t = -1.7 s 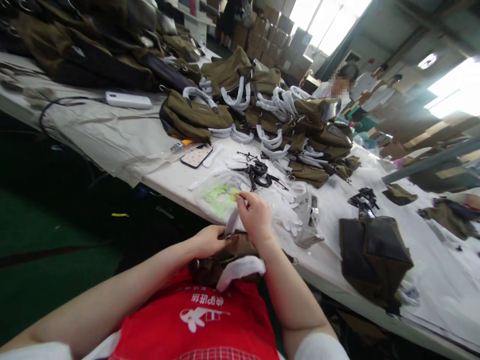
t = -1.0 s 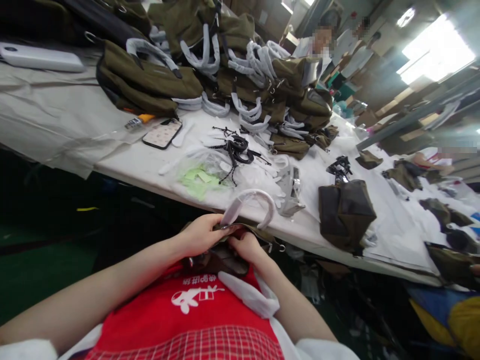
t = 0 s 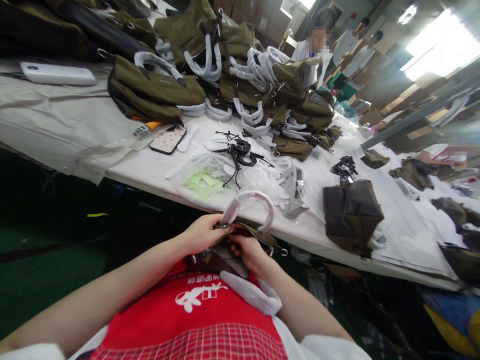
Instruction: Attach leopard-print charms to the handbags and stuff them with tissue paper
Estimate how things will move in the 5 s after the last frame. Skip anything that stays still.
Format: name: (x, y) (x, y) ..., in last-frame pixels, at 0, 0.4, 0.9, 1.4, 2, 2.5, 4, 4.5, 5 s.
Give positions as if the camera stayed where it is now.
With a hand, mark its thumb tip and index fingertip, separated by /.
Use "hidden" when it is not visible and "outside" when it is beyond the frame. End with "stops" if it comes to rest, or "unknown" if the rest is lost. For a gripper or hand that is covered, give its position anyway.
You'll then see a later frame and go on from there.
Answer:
olive handbag with white-wrapped handles: (234, 251) (232, 249) (233, 248) (232, 246) (229, 235) (230, 234) (247, 237) (243, 237) (237, 238)
left hand: (236, 228)/(236, 227) (235, 228)/(236, 226) (236, 230)/(236, 228) (221, 235)/(225, 219) (207, 216)/(212, 214) (233, 212)/(235, 207) (262, 233)/(269, 223) (251, 229)/(245, 234) (246, 232)/(239, 238)
right hand: (228, 236)/(228, 236) (228, 236)/(227, 237) (225, 246)/(224, 248) (215, 247)/(210, 252) (240, 216)/(238, 221) (275, 213)/(274, 214) (347, 226)/(344, 221) (295, 227)/(290, 223) (285, 222)/(281, 213)

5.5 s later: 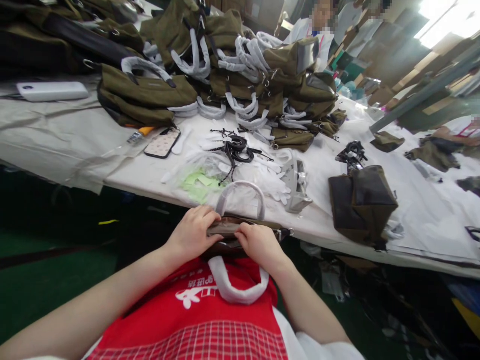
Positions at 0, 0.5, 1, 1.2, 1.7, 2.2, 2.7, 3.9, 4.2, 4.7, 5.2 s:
olive handbag with white-wrapped handles: (234, 236) (234, 245) (237, 249) (237, 248) (238, 250) (235, 248) (234, 247) (236, 249) (237, 246) (231, 252) (230, 241)
left hand: (220, 234)/(220, 223) (206, 237)/(217, 232) (212, 236)/(221, 232) (212, 235)/(221, 231) (211, 236)/(220, 236) (213, 236)/(216, 238) (213, 231)/(212, 236) (206, 239)/(215, 235) (204, 243)/(215, 241) (195, 238)/(203, 240) (223, 188)/(229, 187)
right hand: (238, 234)/(238, 236) (223, 244)/(221, 251) (213, 252)/(214, 256) (215, 249)/(214, 249) (220, 246)/(220, 252) (222, 233)/(218, 242) (219, 246)/(217, 263) (220, 252)/(216, 265) (215, 249)/(213, 261) (213, 246)/(205, 238) (203, 242)/(205, 244)

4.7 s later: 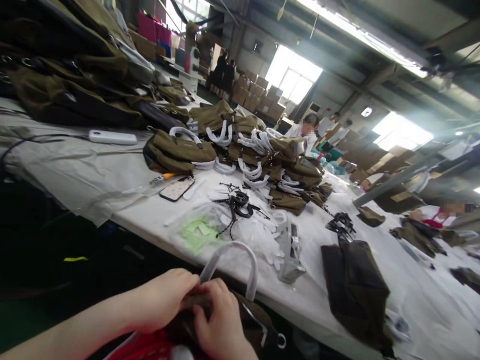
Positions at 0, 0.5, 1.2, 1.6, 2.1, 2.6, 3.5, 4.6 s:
olive handbag with white-wrapped handles: (219, 325) (219, 309) (223, 317) (219, 324) (215, 327) (216, 328) (216, 322) (215, 323)
coiled black strap with metal clasp: (239, 201) (239, 201) (240, 201) (210, 216) (200, 230) (200, 234) stops
left hand: (186, 299)/(192, 302) (224, 242)/(229, 243) (233, 209)/(237, 210) (193, 260)/(198, 264) (198, 276)/(199, 273) (196, 285)/(200, 280) (199, 280)/(199, 285) (203, 295)/(200, 303)
right hand: (199, 312)/(194, 300) (191, 305)/(191, 309) (201, 302)/(201, 310) (199, 296)/(196, 306) (190, 295)/(192, 297) (192, 294)/(195, 299) (206, 296)/(209, 289) (205, 300)/(200, 304)

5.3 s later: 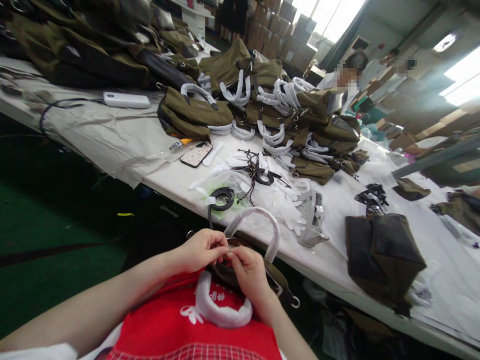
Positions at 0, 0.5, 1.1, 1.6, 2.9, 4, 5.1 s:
olive handbag with white-wrapped handles: (241, 270) (241, 269) (241, 270) (240, 267) (235, 264) (232, 254) (240, 257)
coiled black strap with metal clasp: (221, 199) (222, 199) (223, 199) (222, 199) (232, 261) hidden hidden
left hand: (230, 252)/(225, 256) (234, 251)/(227, 256) (233, 257)/(238, 250) (234, 243)/(235, 241) (234, 261)/(241, 254) (223, 214)/(223, 218) (226, 223)/(224, 199)
right hand: (230, 255)/(225, 263) (232, 254)/(227, 259) (230, 259)/(225, 263) (232, 263)/(230, 265) (230, 282)/(227, 279) (285, 249)/(282, 248) (270, 184)/(268, 182)

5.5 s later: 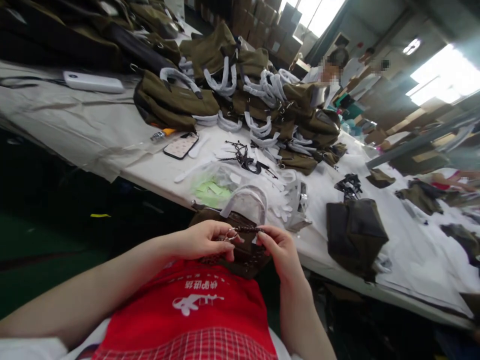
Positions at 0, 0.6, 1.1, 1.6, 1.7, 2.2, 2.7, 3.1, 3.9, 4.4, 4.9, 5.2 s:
braided leopard-print charm with metal ring: (241, 231) (232, 248) (230, 239) (241, 242) (240, 245) (246, 251) (250, 273) (268, 281) (263, 274) (270, 263) (261, 259) (262, 246)
left hand: (237, 247)/(238, 247) (233, 249)/(229, 257) (227, 236)/(225, 243) (232, 242)/(237, 237) (230, 243)/(245, 230) (239, 246)/(238, 252) (253, 240)/(248, 249) (261, 235)/(255, 237) (271, 233)/(260, 234) (260, 227)/(254, 233) (257, 221)/(249, 228) (253, 210)/(248, 210)
right hand: (260, 233)/(254, 232) (258, 239)/(252, 244) (240, 250)/(237, 251) (240, 244)/(238, 249) (241, 245)/(238, 250) (244, 249)/(243, 254) (257, 246)/(250, 252) (267, 248)/(263, 256) (260, 239)/(256, 246) (266, 237)/(264, 243) (262, 236)/(256, 238) (284, 236)/(282, 236)

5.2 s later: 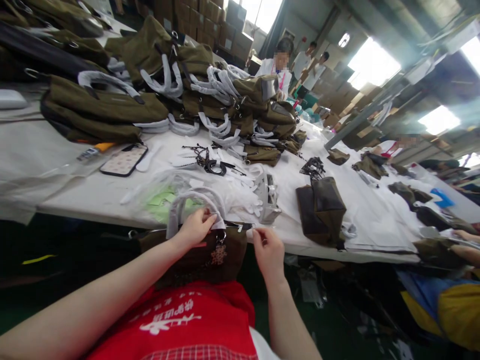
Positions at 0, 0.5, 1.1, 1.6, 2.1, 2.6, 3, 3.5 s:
braided leopard-print charm with metal ring: (218, 252) (218, 252) (218, 252) (223, 254) (227, 255) stops
left hand: (217, 215)/(214, 216) (225, 226)/(229, 216) (248, 229)/(247, 216) (249, 241)/(260, 226) (213, 270)/(204, 282) (219, 257)/(218, 260) (226, 249)/(226, 249) (229, 255)/(223, 252)
right hand: (254, 234)/(253, 233) (261, 228)/(259, 227) (273, 225)/(270, 227) (295, 240)/(294, 240) (253, 253)/(248, 242) (238, 253)/(230, 251) (232, 252)/(230, 254) (238, 252)/(231, 254)

